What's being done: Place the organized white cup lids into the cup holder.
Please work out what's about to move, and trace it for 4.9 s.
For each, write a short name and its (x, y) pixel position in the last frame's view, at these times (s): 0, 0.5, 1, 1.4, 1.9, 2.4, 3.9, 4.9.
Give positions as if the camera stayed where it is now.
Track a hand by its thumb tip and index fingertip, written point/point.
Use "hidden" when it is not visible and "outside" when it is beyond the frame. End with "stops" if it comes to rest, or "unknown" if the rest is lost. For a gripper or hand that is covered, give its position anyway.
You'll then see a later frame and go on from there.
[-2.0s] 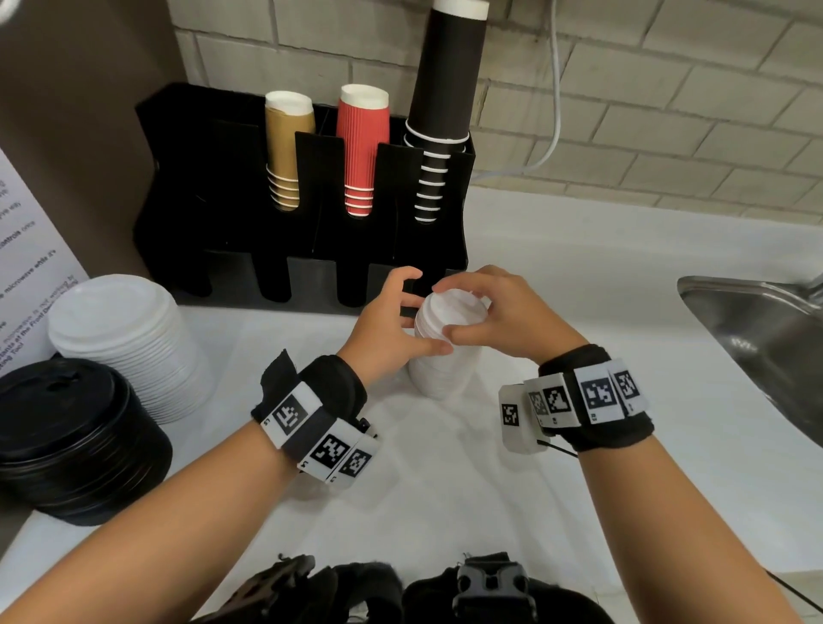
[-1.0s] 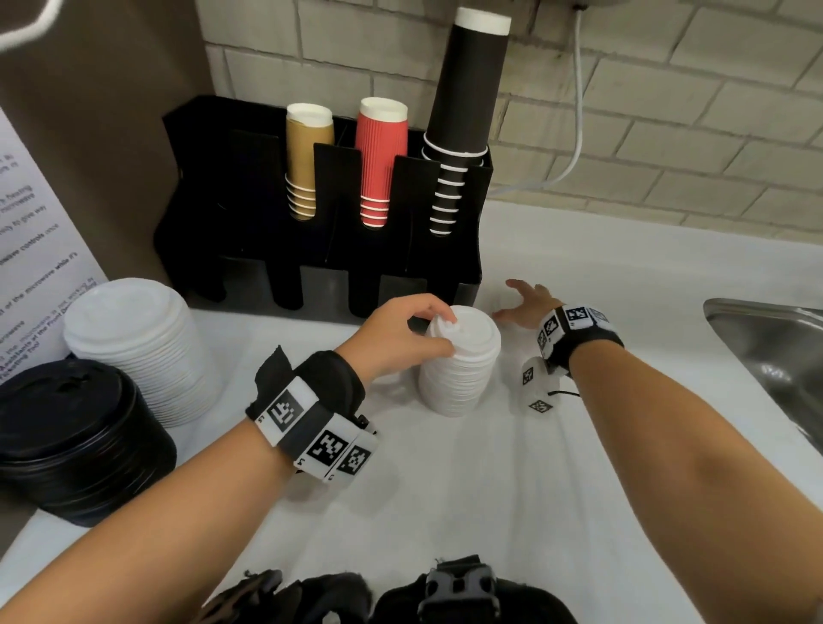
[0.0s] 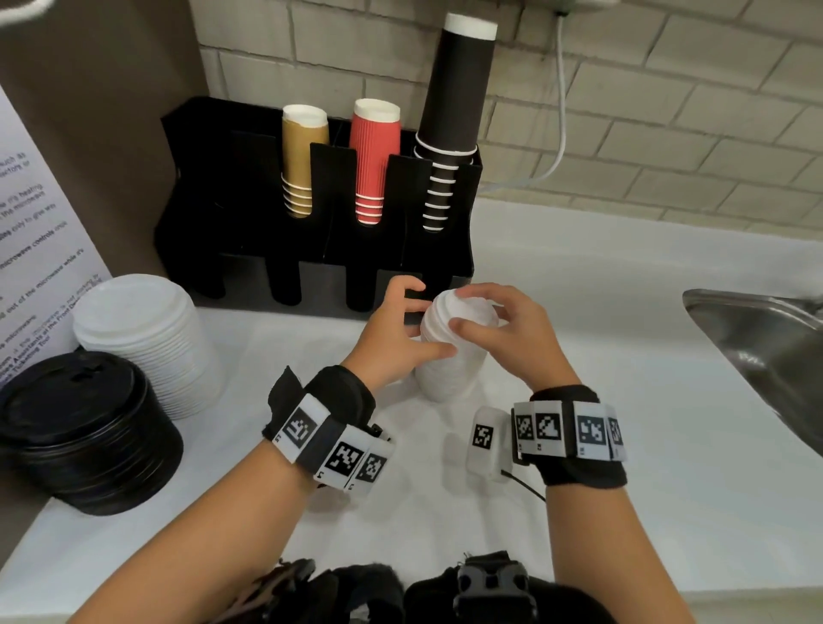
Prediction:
stack of small white lids: (451, 360) (451, 360) (482, 341) (477, 339) (434, 340) stops
single small white lid: (463, 313) (458, 320) (495, 298) (487, 304) (485, 306) hidden hidden hidden
bunch of small white lids: hidden hidden hidden hidden (482, 315) (400, 272) (318, 291) (286, 247)
left hand: (457, 347)/(430, 285) (455, 351)/(419, 286) (471, 313)/(454, 274) (368, 297)/(374, 284) (344, 310)/(352, 299) (360, 275)/(370, 246) (295, 256)/(329, 254) (250, 251)/(289, 253)
right hand: (451, 322)/(456, 295) (438, 337)/(441, 301) (478, 316)/(477, 274) (478, 342)/(464, 275) (472, 343)/(462, 280) (388, 302)/(379, 228) (325, 317)/(303, 247) (287, 279)/(269, 209)

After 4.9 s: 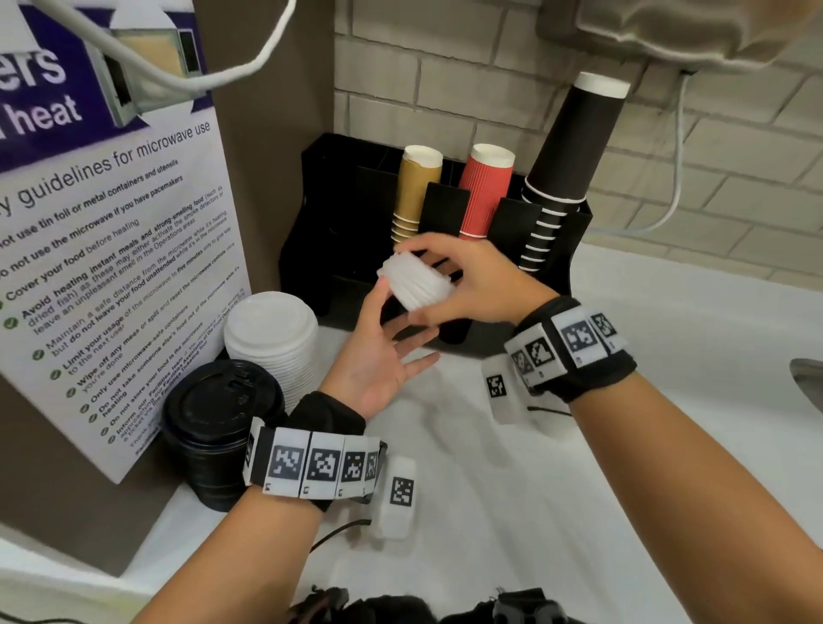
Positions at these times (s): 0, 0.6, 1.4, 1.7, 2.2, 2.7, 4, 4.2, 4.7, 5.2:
bunch of small white lids: (415, 283) (380, 290) (385, 301) (390, 311) stops
bunch of small white lids: hidden hidden hidden hidden (579, 374) (502, 349) (458, 344) (440, 308) (381, 276) (380, 295)
left hand: (384, 283)/(408, 285) (380, 327)/(390, 325) (382, 328)/(394, 327) (400, 332)/(413, 333) (419, 341)/(433, 341) (492, 348)/(481, 310) (427, 311)/(459, 316) (402, 296)/(432, 300) (395, 331)/(410, 335) (390, 332)/(406, 337)
right hand: (411, 312)/(399, 245) (390, 313)/(388, 262) (385, 299)/(385, 272) (537, 317)/(529, 304) (566, 408)/(560, 346) (483, 384)/(478, 313) (454, 383)/(436, 306) (435, 337)/(422, 268) (388, 299)/(384, 258) (385, 306)/(386, 273)

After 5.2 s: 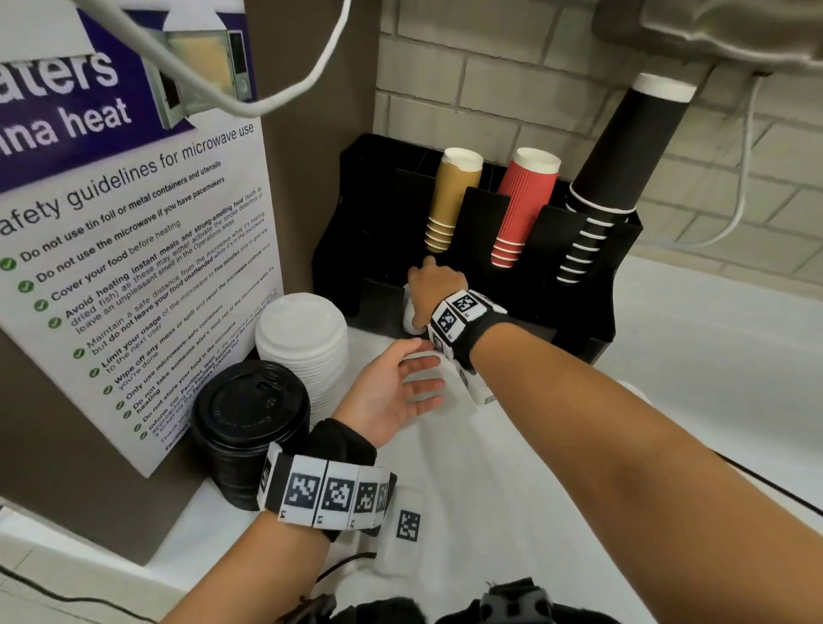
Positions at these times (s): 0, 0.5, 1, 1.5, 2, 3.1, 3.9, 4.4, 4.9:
bunch of small white lids: (410, 300) (431, 299) stops
bunch of small white lids: hidden hidden (622, 413) (636, 398) (553, 389) (536, 379) (523, 371) (462, 251) (418, 280)
left hand: (419, 340)/(436, 346) (426, 340)/(442, 343) (450, 352)/(465, 357) (475, 362)/(487, 362) (527, 383)/(516, 330) (512, 378)/(501, 328) (514, 364)/(497, 325) (425, 313)/(434, 309) (415, 329)/(430, 331)
right hand: (415, 311)/(417, 277) (503, 307)/(504, 289) (605, 458)/(586, 373) (600, 417)/(595, 350) (528, 406)/(520, 325) (530, 388)/(519, 308) (507, 395)/(493, 313) (444, 278)/(448, 223) (425, 297)/(420, 257)

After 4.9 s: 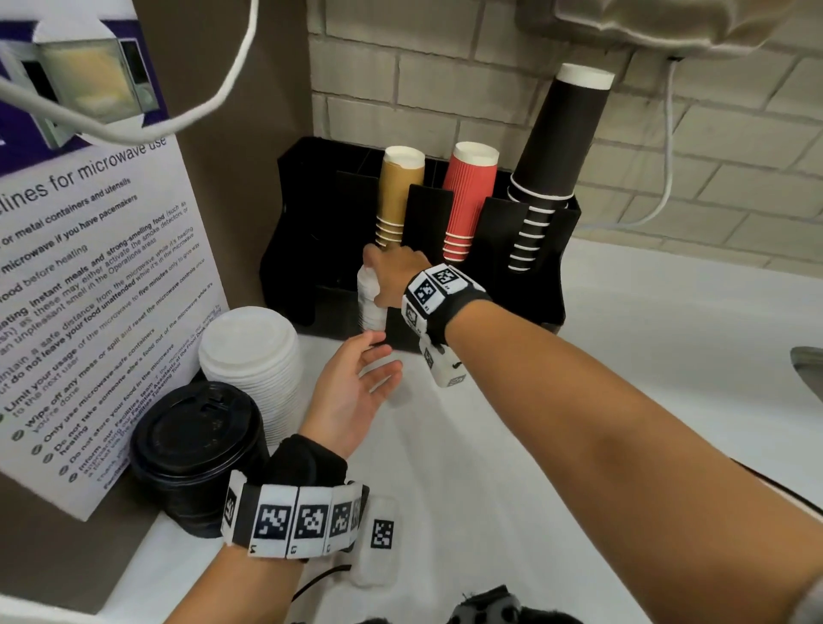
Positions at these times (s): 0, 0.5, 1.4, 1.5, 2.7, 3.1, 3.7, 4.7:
bunch of small white lids: (368, 282) (366, 299) (382, 294) (382, 294) (382, 294) (382, 294) hidden hidden
bunch of small white lids: hidden hidden (554, 396) (557, 392) (425, 275) (373, 269) (365, 286) (377, 283)
left hand: (368, 331)/(384, 333) (368, 334)/(381, 333) (405, 354)/(419, 352) (407, 354)/(421, 353) (391, 327)/(402, 318) (389, 347)/(397, 344) (386, 343)/(397, 338) (394, 349)/(407, 347)
right hand: (380, 298)/(372, 258) (371, 319)/(372, 283) (550, 432)/(534, 370) (553, 425)/(537, 367) (405, 295)/(414, 239) (367, 295)/(366, 242) (371, 300)/(373, 274) (543, 438)/(533, 370)

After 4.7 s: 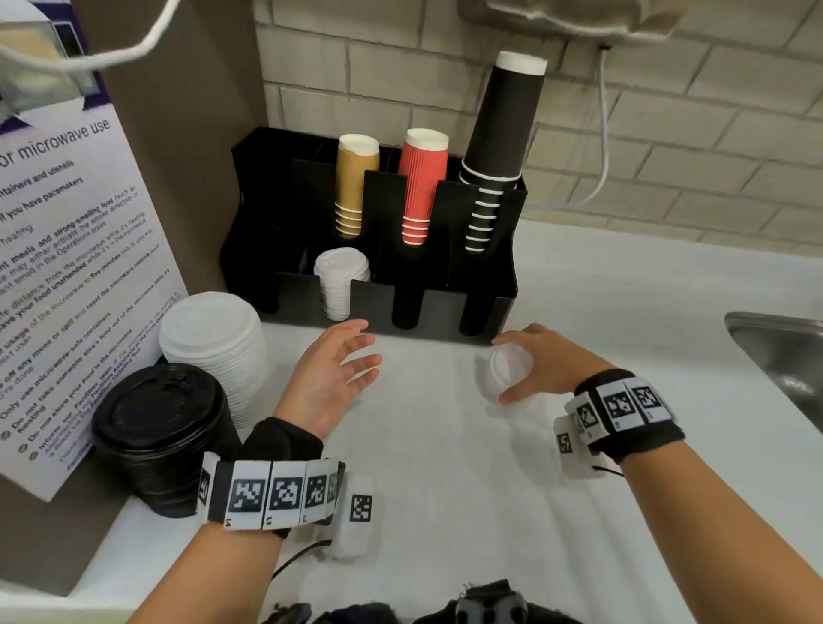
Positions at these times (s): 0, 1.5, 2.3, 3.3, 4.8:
bunch of small white lids: (511, 365) (396, 344) (368, 249) (327, 237) (318, 252)
left hand: (355, 325)/(368, 323) (410, 351)/(402, 302) (340, 292)/(346, 287) (342, 315)/(349, 307) (330, 312)/(342, 304)
right hand: (502, 403)/(491, 343) (398, 378)/(393, 301) (369, 278)/(379, 219) (342, 265)/(336, 214) (329, 282)/(340, 251)

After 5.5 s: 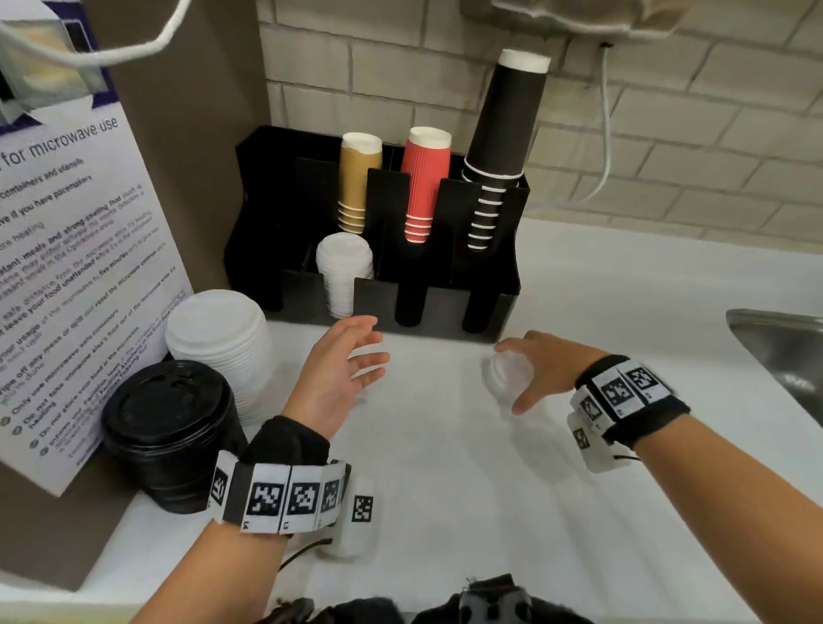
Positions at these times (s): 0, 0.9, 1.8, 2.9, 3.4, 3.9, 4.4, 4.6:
bunch of small white lids: (509, 369) (424, 321) (407, 315) (330, 251) (326, 255) (342, 248) stops
small white lid: hidden (445, 382) (445, 382) (445, 382) (445, 382) (445, 382) (447, 376) (500, 352)
left hand: (365, 326)/(377, 318) (438, 350)/(411, 286) (433, 355)/(395, 286) (343, 309)/(354, 301) (346, 318)/(355, 308) (352, 326)/(362, 314) (358, 329)/(367, 317) (359, 330)/(368, 318)
right hand: (513, 414)/(497, 350) (409, 345)/(403, 290) (401, 341)/(395, 290) (335, 271)/(325, 227) (339, 281)/(338, 232) (396, 284)/(390, 285) (454, 404)/(434, 356) (504, 382)/(480, 338)

